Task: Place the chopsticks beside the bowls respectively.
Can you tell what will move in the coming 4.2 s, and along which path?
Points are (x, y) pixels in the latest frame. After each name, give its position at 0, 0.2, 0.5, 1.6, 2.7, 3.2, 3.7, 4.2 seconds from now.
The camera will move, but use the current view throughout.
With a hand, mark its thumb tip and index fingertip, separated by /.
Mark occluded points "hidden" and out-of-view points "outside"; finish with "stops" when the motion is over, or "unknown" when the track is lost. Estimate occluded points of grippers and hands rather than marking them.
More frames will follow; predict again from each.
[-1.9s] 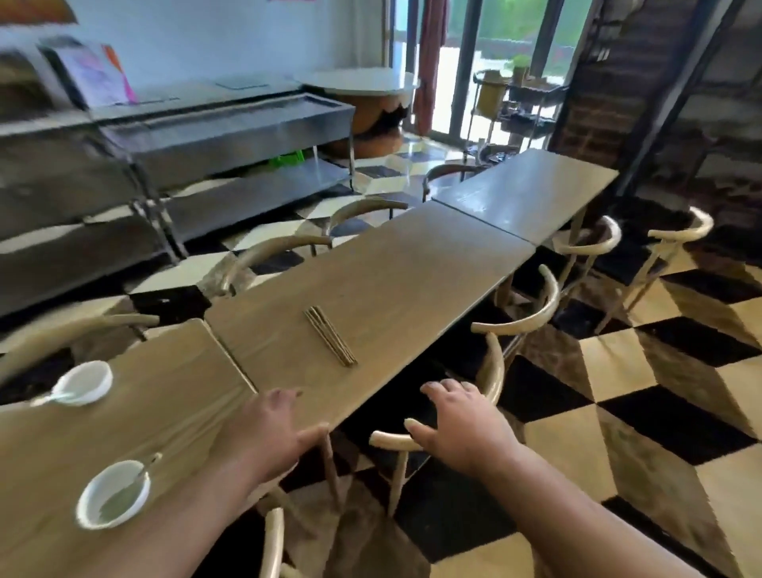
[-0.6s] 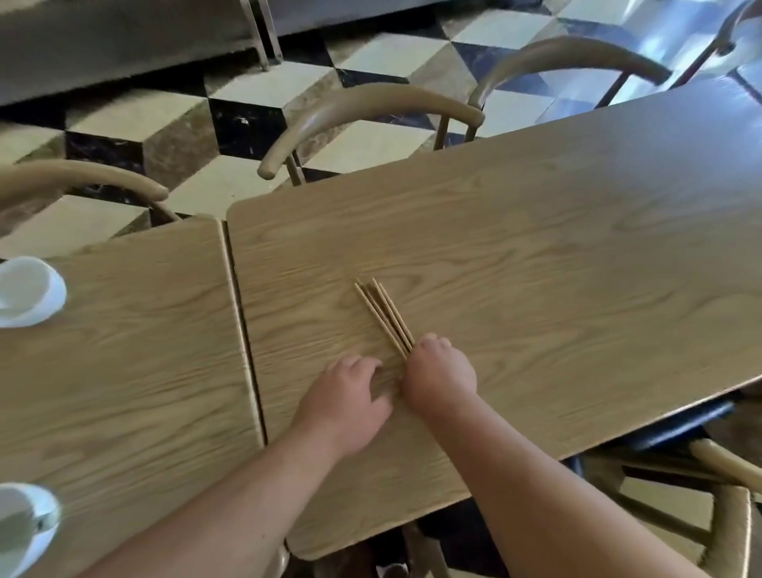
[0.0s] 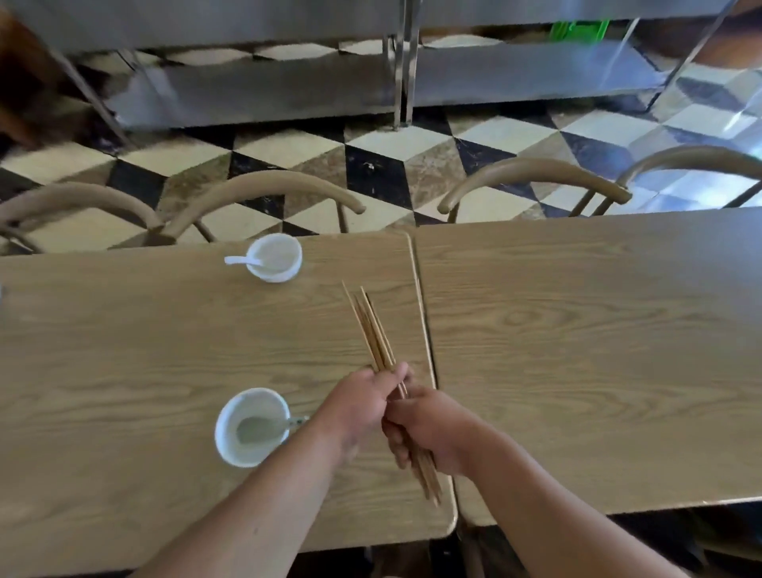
wooden chopsticks: (391, 387) (260, 435) (189, 442) (261, 403) outside outside outside outside
pair of wooden chopsticks: hidden hidden hidden hidden hidden outside (1, 465) (1, 465)
left hand: (404, 364)/(412, 392) (287, 393)/(298, 428) (226, 398)/(249, 409) (278, 387)/(293, 393) outside outside outside outside
right hand: (383, 410)/(381, 416) (252, 437)/(252, 431) (208, 435)/(193, 444) (328, 422)/(322, 433) outside outside outside outside

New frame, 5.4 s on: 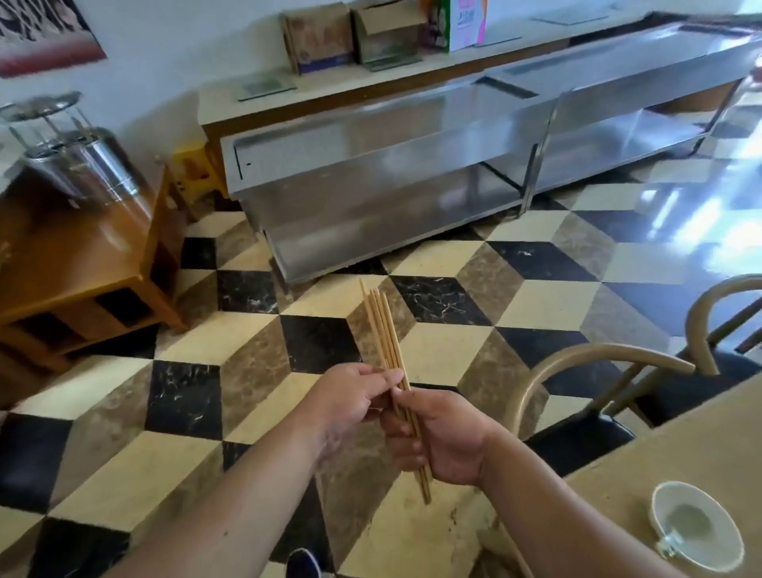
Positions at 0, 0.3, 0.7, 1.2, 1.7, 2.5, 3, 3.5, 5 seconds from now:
wooden chopsticks: (396, 384) (394, 259) (546, 219) outside outside (743, 474) outside outside outside
pair of wooden chopsticks: hidden hidden hidden hidden hidden (649, 550) (668, 544) stops
left hand: (399, 369)/(407, 385) (418, 279)/(423, 292) (551, 246)/(548, 256) (754, 300)/(735, 304) (760, 415)/(738, 405) (711, 503)/(695, 492) outside outside outside
right hand: (391, 393)/(380, 416) (396, 291)/(394, 299) (536, 255)/(526, 256) (713, 301)/(705, 299) (731, 390)/(715, 388) (634, 525)/(624, 526) outside outside outside

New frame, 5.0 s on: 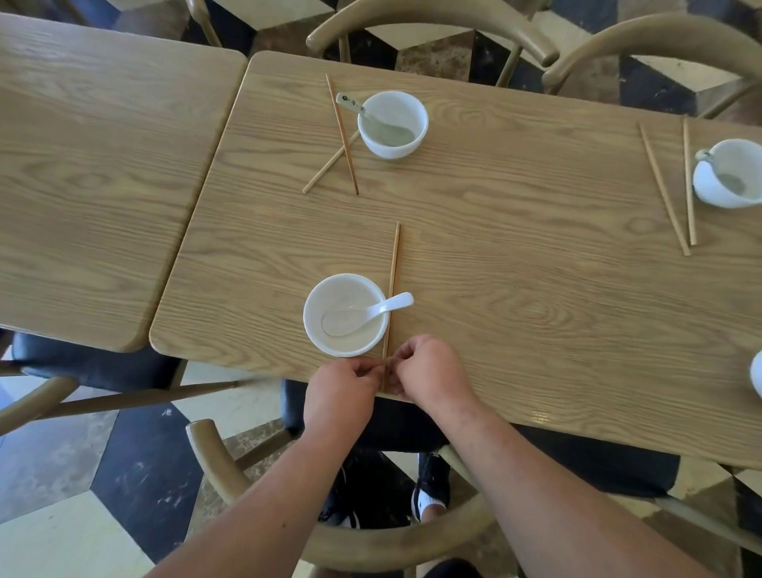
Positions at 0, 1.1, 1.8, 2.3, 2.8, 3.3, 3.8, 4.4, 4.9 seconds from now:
wooden chopsticks: (391, 304) (428, 284) stops
left hand: (380, 366)/(388, 373) outside outside outside outside outside outside outside outside
right hand: (394, 361)/(392, 366) outside outside outside outside outside outside outside outside

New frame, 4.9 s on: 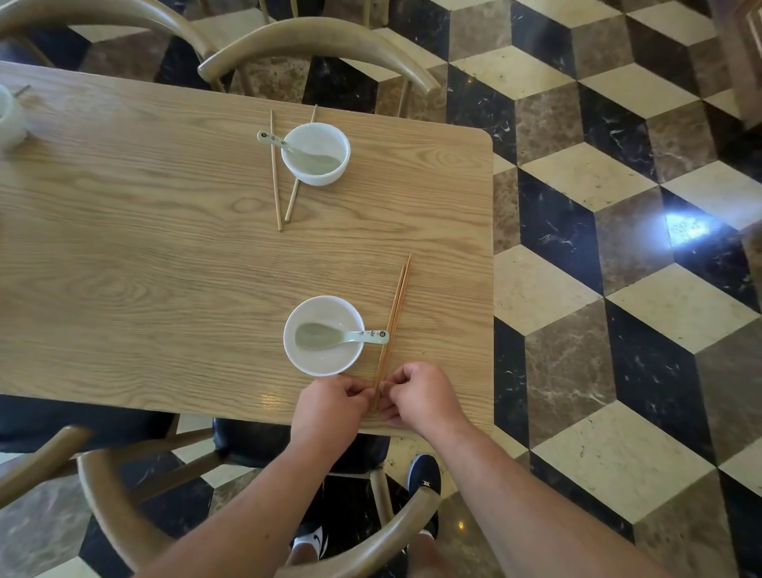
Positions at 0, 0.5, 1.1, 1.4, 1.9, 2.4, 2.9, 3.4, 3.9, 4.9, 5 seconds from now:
pair of wooden chopsticks: (393, 327) (384, 325) (380, 325) (381, 328) (379, 333) (379, 333) (379, 333) (377, 323) (378, 301) stops
left hand: (369, 391)/(375, 395) (367, 391)/(374, 396) (365, 391)/(371, 397) (368, 395)/(373, 391) (290, 374)/(298, 373) (302, 350)/(295, 317) (359, 400)/(359, 392) (363, 388)/(367, 376) (364, 401)/(363, 407) (757, 123)/(663, 99) (727, 76)/(642, 60)
right hand: (390, 387)/(386, 393) (391, 389)/(382, 392) (388, 388)/(382, 393) (384, 387)/(382, 393) (407, 345)/(398, 356) (361, 331)/(365, 323) (392, 382)/(389, 379) (379, 382)/(377, 382) (402, 385)/(397, 388) outside/(759, 96) outside/(737, 49)

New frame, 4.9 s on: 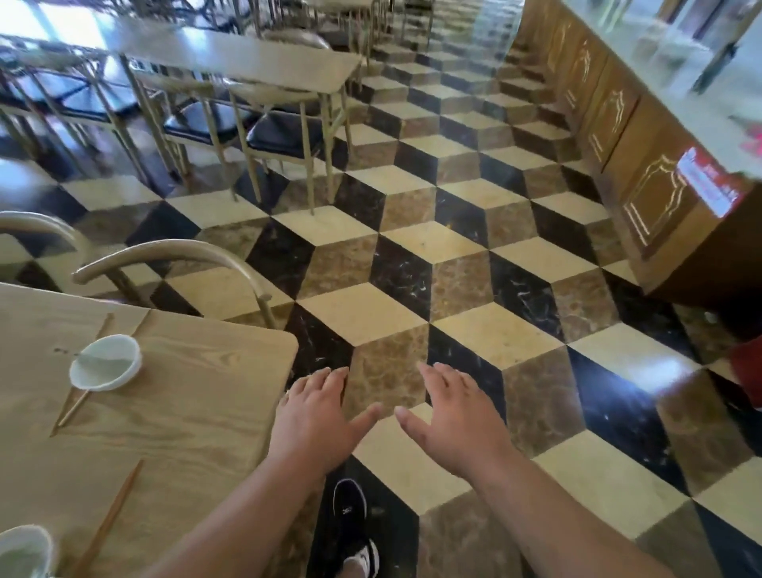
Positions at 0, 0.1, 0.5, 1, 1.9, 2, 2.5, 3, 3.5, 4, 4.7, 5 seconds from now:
pair of wooden chopsticks: (90, 373) (90, 373) (90, 373) (90, 373) (90, 373) (90, 373) (90, 373) (90, 373) (90, 373) (47, 372) (44, 347) (76, 365)
left hand: (382, 397)/(345, 357) (381, 348)/(347, 319) (366, 184)/(333, 180) (291, 118)/(258, 130) (63, 82)/(27, 109) (36, 92)/outside (62, 162)/(68, 206) (122, 294)/(143, 322) (113, 318)/(123, 325) (73, 317)/(70, 328) (75, 338)/(79, 343) (100, 329)/(115, 322)
right hand: (401, 401)/(423, 359) (398, 347)/(416, 316) (383, 180)/(395, 179) (317, 106)/(313, 106) (68, 49)/(49, 51) (36, 60)/(10, 64) (24, 147)/outside (82, 281)/(68, 307) (89, 325)/(89, 330) (46, 324)/(45, 329) outside (88, 318)/(90, 324)

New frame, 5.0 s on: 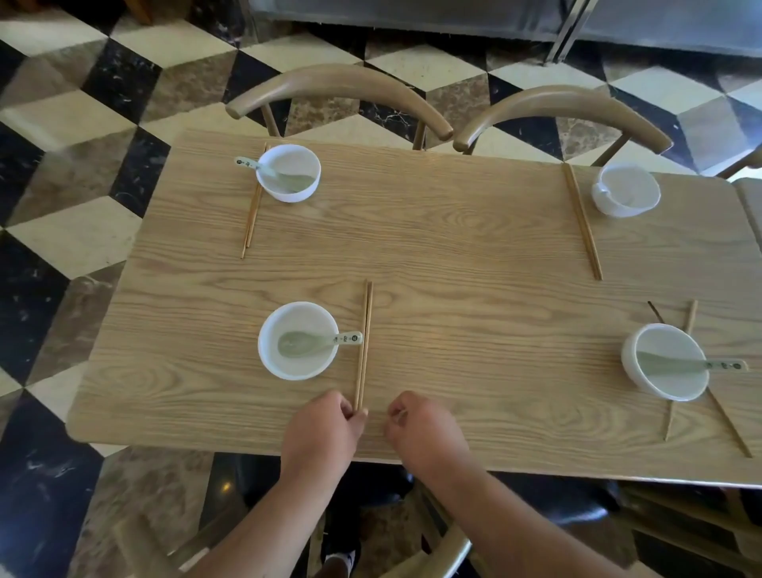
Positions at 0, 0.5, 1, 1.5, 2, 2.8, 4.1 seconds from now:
pair of wooden chopsticks: (691, 374) (691, 374) (691, 374) (691, 374) (691, 374) (691, 374) (736, 378)
left hand: (365, 405)/(349, 420) (351, 413)/(348, 418) (349, 414)/(349, 422) (351, 413)/(350, 420) (351, 413)/(350, 420) (480, 419)/(467, 445) (742, 459)/(739, 459)
right hand: (387, 418)/(388, 414) (365, 416)/(362, 412) (367, 413)/(360, 412) (370, 413)/(364, 416) (371, 412)/(366, 416) (499, 421)/(498, 423) (758, 422)/outside

